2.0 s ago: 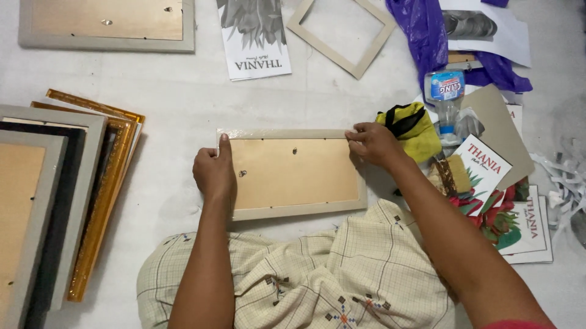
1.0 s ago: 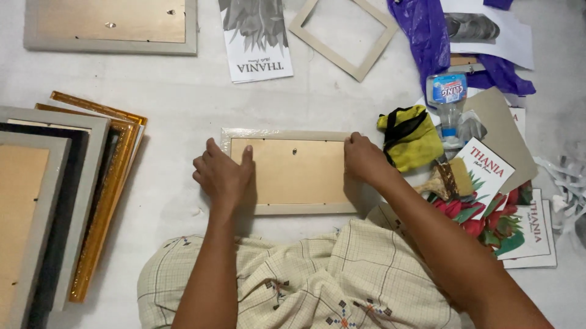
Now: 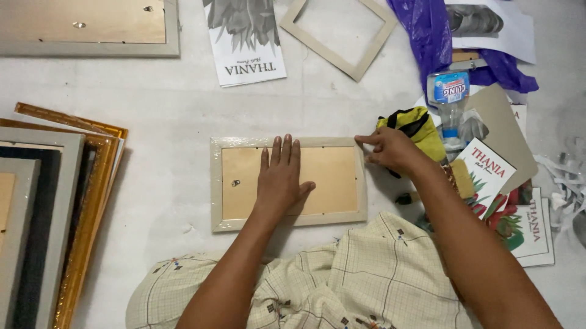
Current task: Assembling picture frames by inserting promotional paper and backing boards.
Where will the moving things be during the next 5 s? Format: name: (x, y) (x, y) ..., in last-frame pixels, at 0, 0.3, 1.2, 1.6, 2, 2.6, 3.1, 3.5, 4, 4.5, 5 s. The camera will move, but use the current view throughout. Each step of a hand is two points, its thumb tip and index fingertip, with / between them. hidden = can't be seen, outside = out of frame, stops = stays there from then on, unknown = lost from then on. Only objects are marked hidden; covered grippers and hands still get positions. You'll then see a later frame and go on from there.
beige cardboard mat border: (339, 26) (339, 26) (339, 26) (339, 26) (337, 22) (341, 27) (488, 88) (447, 169) (446, 164) stops
left hand: (312, 185)/(296, 141) (312, 184)/(296, 143) (314, 187)/(299, 145) (314, 183)/(299, 143) (313, 177)/(298, 145) (313, 179)/(299, 146) (314, 180)/(300, 142) (313, 180)/(298, 143) (313, 180)/(300, 148) (297, 159)/(278, 129) (241, 157)/(213, 161)
right hand: (369, 159)/(357, 139) (364, 159)/(356, 133) (352, 166)/(356, 132) (356, 102)/(365, 93) (340, 70)/(356, 64) (382, 62)/(381, 64) (561, 113)/(551, 111) (457, 156)/(484, 140) (338, 153)/(364, 146) (349, 152)/(364, 151) (350, 157)/(365, 156)

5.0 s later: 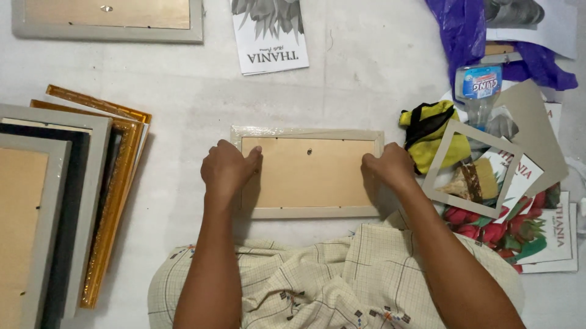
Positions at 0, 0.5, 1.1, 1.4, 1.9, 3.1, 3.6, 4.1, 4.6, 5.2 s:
beige picture frame with wooden backing: (308, 173) (297, 157) (304, 148) (307, 142) (307, 144) (304, 99) (320, 105) (357, 96) (349, 96) (293, 108)
left hand: (258, 153)/(229, 156) (230, 136)/(211, 143) (220, 122)/(214, 138) (232, 121)/(225, 117) (218, 134)/(211, 102) (266, 134)/(234, 117) (284, 141)/(257, 132) (307, 143)/(299, 130) (309, 147)/(298, 135) (248, 122)/(230, 108)
right hand: (371, 157)/(386, 155) (380, 144)/(382, 137) (402, 128)/(395, 111) (404, 124)/(402, 110) (409, 130)/(408, 112) (332, 165)/(322, 160) (337, 171)/(335, 161) (376, 152)/(356, 154) (367, 153)/(355, 155) (334, 177)/(325, 168)

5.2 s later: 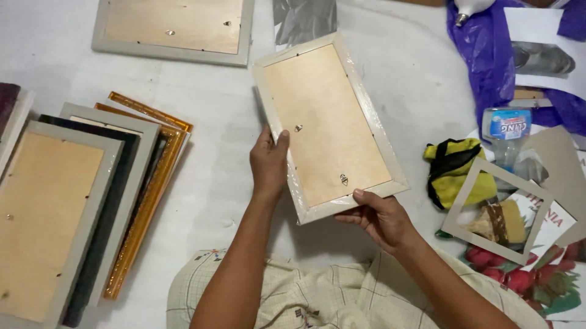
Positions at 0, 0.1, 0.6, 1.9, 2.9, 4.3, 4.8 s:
beige picture frame with wooden backing: (327, 127) (317, 134) (303, 143) (314, 140) (308, 146) (313, 149) (318, 144)
left hand: (286, 135)/(271, 123) (266, 129)/(250, 120) (238, 125)/(225, 126) (241, 124)/(217, 112) (235, 119)/(233, 113) (241, 111)/(246, 134) (239, 121)/(247, 130)
right hand: (360, 194)/(351, 185) (356, 199)/(346, 188) (349, 206)/(341, 192) (362, 200)/(352, 190) (369, 199)/(355, 186) (376, 197)/(363, 183) (380, 197)/(366, 181)

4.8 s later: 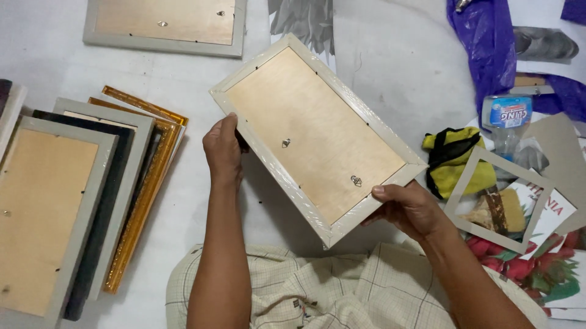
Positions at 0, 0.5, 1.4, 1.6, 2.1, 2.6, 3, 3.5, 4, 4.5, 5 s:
beige picture frame with wooden backing: (315, 138) (295, 141) (300, 161) (302, 165) (300, 160) (347, 188) (368, 197) (370, 199) (370, 198) (369, 199) (355, 186)
left hand: (233, 117)/(242, 125) (215, 118)/(218, 119) (239, 122)/(240, 126) (241, 122)/(241, 131) (244, 118)/(244, 126) (305, 131)/(305, 139) (333, 144)/(331, 151) (335, 146)/(335, 154) (337, 146)/(336, 155) (334, 146)/(333, 155) (312, 133)/(313, 140)
right hand: (380, 191)/(365, 176) (356, 201)/(346, 187) (361, 163)/(370, 179) (361, 163)/(371, 182) (355, 168)/(361, 178) (391, 146)/(412, 115) (422, 133)/(441, 101) (427, 136)/(433, 123) (453, 127)/(462, 137) (434, 135)/(460, 119) (407, 137)/(428, 114)

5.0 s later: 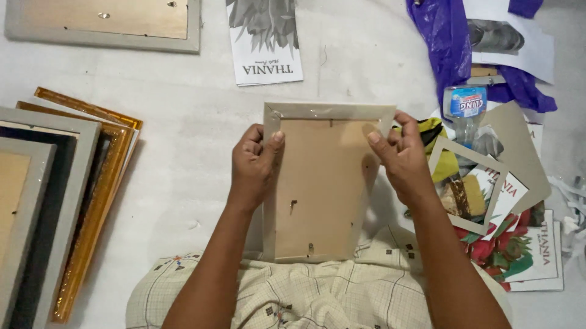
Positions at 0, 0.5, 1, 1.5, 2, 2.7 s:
beige picture frame with wooden backing: (323, 185) (256, 138) (286, 131) (363, 59) (364, 58) (367, 52)
left hand: (277, 132)/(279, 140) (177, 112)/(182, 118) (217, 106)/(217, 99) (246, 119)/(236, 118) (252, 114)/(240, 114) (267, 120)/(249, 115)
right hand: (371, 134)/(389, 112) (342, 157)/(335, 161) (362, 152)/(355, 161) (399, 105)/(388, 114) (397, 96)/(391, 108) (378, 104)/(398, 100)

